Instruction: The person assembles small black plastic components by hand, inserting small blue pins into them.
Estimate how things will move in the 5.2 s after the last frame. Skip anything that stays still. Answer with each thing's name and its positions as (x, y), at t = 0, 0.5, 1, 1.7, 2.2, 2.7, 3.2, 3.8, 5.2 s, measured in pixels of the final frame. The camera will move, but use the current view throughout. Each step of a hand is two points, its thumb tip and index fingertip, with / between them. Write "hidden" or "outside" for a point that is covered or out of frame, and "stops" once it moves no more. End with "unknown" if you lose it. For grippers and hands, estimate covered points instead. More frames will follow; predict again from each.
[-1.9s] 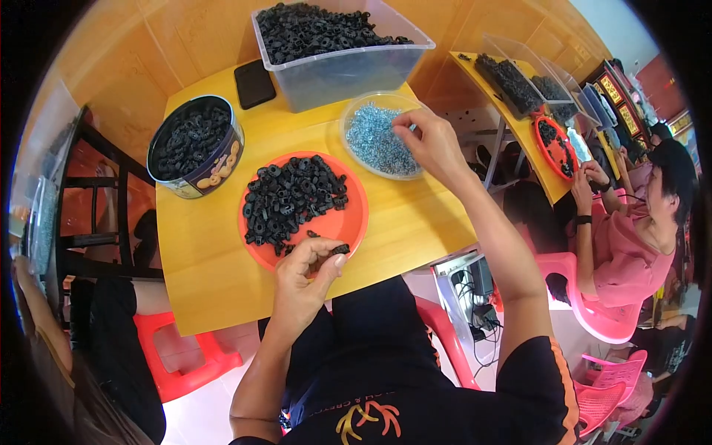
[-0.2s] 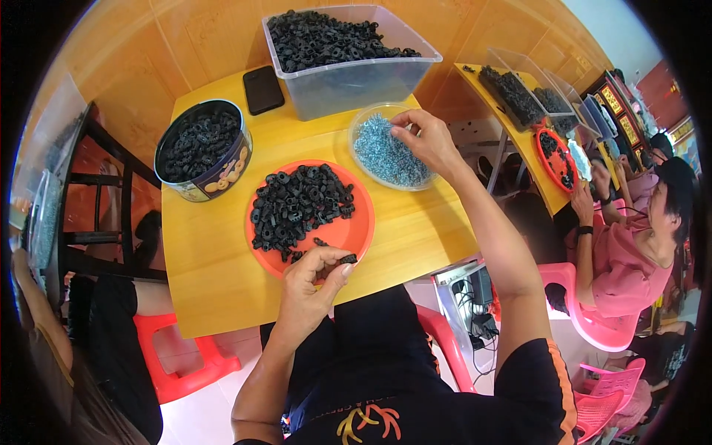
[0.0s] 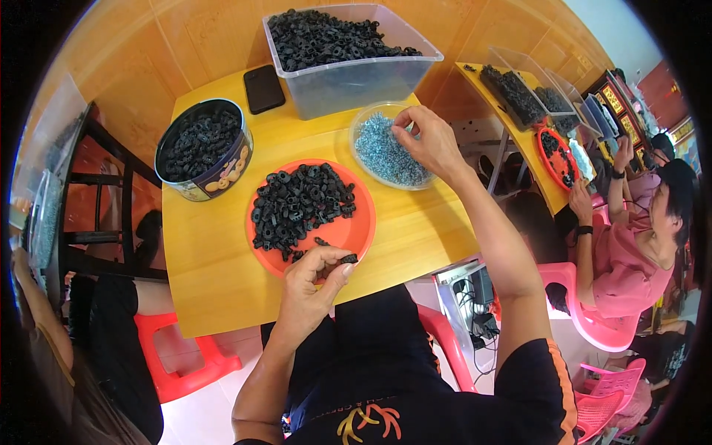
black plastic oval housing: (348, 259) (347, 258) (348, 249) (349, 300) (344, 306) (322, 292) (319, 276) (345, 272) (353, 294)
small black plastic plunger: hidden hidden hidden hidden hidden hidden (330, 275) (355, 269) (360, 293)
left hand: (348, 267)/(347, 258) (346, 267)/(346, 257) (345, 258)/(347, 247) (345, 307)/(347, 296) (342, 316)/(347, 304) (321, 300)/(320, 292) (315, 285)/(316, 274) (342, 282)/(339, 268) (350, 301)/(350, 288)
right hand: (399, 131)/(401, 124) (402, 142)/(398, 135) (377, 224)/(370, 218) (365, 301)/(364, 294) (338, 261)/(346, 253) (325, 236)/(331, 225) (335, 280)/(328, 267) (362, 275)/(352, 263) (371, 298)/(376, 291)

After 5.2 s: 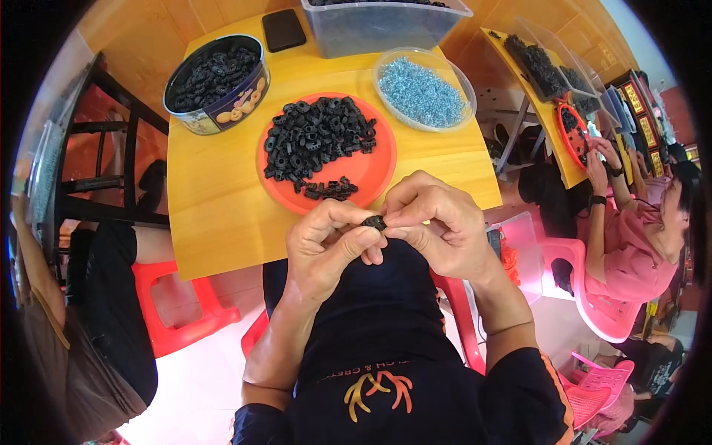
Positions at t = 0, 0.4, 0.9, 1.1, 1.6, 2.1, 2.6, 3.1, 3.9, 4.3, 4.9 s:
black plastic oval housing: (374, 224) (373, 233) (353, 203) (362, 208) (381, 217) (351, 188) (364, 196) (360, 202) hidden hidden hidden
small black plastic plunger: (382, 224) hidden hidden hidden hidden (364, 186) hidden hidden hidden hidden hidden
left hand: (370, 232)/(370, 218) (370, 241)/(371, 232) (350, 211)/(351, 200) (357, 216)/(360, 203) (368, 221)/(373, 215) (346, 198)/(350, 182) (352, 190)/(356, 180) (346, 178)/(340, 207) (207, 89)/(193, 78) (305, 187)/(305, 170) (312, 182)/(316, 170)
right hand: (394, 229)/(401, 221) (387, 237)/(398, 229) (363, 206)/(374, 204) (372, 218)/(387, 207) (389, 226)/(399, 224) (375, 206)/(389, 199) (374, 200)/(382, 200) (358, 203)/(377, 203) (385, 144)/(386, 135) (366, 152)/(355, 141) (371, 150)/(369, 138)

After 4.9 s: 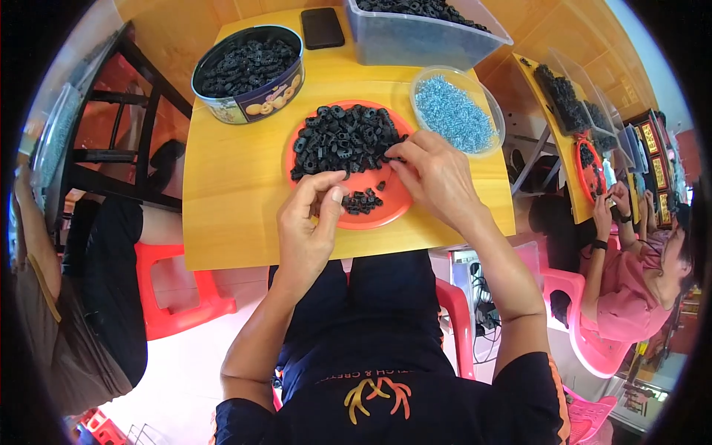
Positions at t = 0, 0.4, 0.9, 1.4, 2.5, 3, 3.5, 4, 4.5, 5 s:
left hand: (338, 190)/(343, 178) (337, 193)/(343, 181) (357, 184)/(360, 169) (332, 177)/(340, 164) (369, 205)/(368, 190) (356, 195)/(362, 185) stops
right hand: (399, 166)/(399, 153) (382, 173)/(384, 160) (381, 173)/(380, 169) (366, 184)/(367, 173) (387, 205)/(387, 190) (468, 111)/(468, 106) (442, 106)/(437, 97) (450, 108)/(451, 103) (446, 111)/(445, 101) (452, 112)/(449, 101)

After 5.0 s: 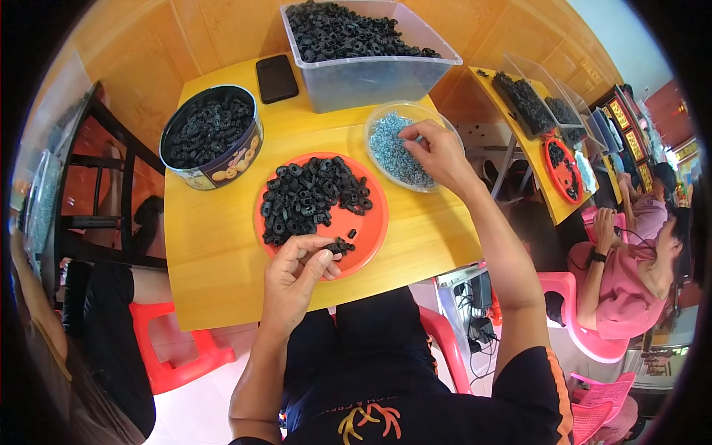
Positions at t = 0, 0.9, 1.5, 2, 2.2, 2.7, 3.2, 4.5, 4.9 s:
black plastic oval housing: (332, 248) (343, 248) (344, 259) (310, 257) (298, 257) (309, 256) (339, 248) (342, 254) (346, 263)
small black plastic plunger: (352, 234) (352, 234) (352, 234) (352, 234) (352, 234) (353, 221) (354, 233) (353, 251) (356, 258)
left hand: (325, 253)/(329, 242) (332, 255)/(337, 241) (337, 262)/(338, 249) unknown
right hand: (409, 145)/(405, 135) (354, 234)/(349, 233) (347, 253)/(352, 243) (376, 219)/(373, 211) (366, 230)/(362, 223) (356, 236)/(352, 222) (364, 231)/(358, 221) (358, 258)/(357, 245) (362, 265)/(367, 257)

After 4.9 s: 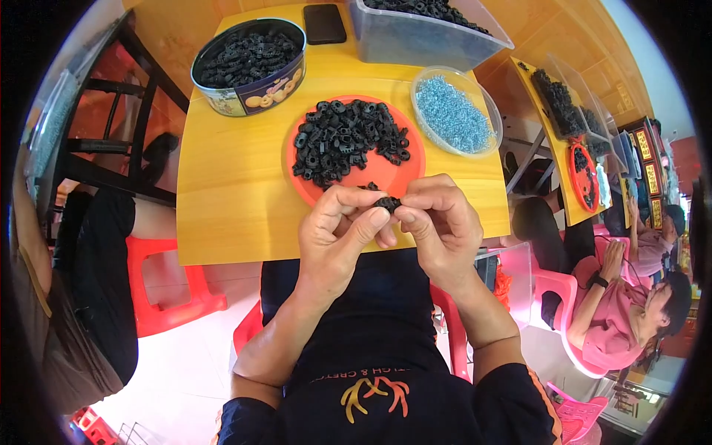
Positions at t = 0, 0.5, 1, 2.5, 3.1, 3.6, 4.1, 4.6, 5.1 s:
black plastic oval housing: (385, 205) (392, 230) (382, 215) hidden hidden hidden hidden hidden hidden
black plastic oval housing: hidden hidden hidden hidden hidden (368, 168) (377, 217) (326, 204) (336, 203)
left hand: (379, 213)/(379, 198) (386, 234)/(388, 223) (377, 222)/(379, 211) (240, 65)/(232, 46) (314, 187)/(316, 173) (352, 186)/(355, 164) (376, 224)/(373, 214) (316, 206)/(315, 200) (326, 206)/(326, 197)
right hand: (401, 210)/(409, 202) (405, 238)/(417, 232) (396, 220)/(409, 220) (413, 161)/(413, 151) (355, 155)/(359, 143) (380, 172)/(375, 165) (393, 225)/(388, 210) (393, 187)/(389, 177) (384, 186)/(387, 178)

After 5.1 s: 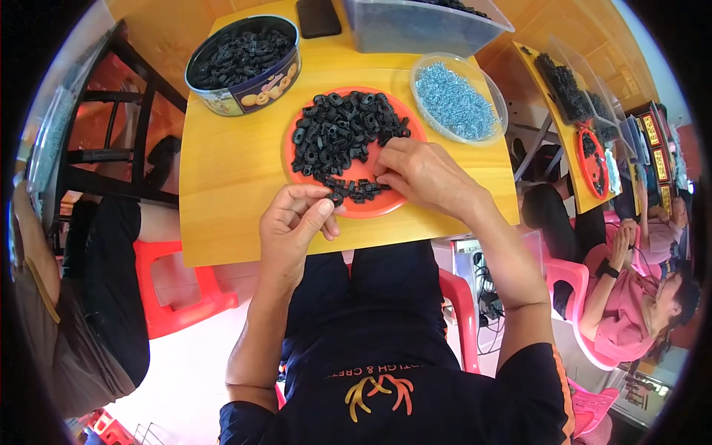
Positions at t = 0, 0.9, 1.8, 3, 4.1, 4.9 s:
black plastic oval housing: (335, 199) (337, 198) (365, 186) (328, 207) (344, 195) (323, 198)
left hand: (325, 202)/(325, 193) (330, 202)/(332, 190) (357, 194)/(361, 181) (321, 213)/(325, 201) (336, 201)/(341, 190) (317, 206)/(320, 193)
right hand: (385, 179)/(388, 170) (453, 81)/(455, 79) (423, 152)/(411, 146) (377, 160)/(380, 150) (385, 169)/(376, 157) (363, 163)/(366, 154)

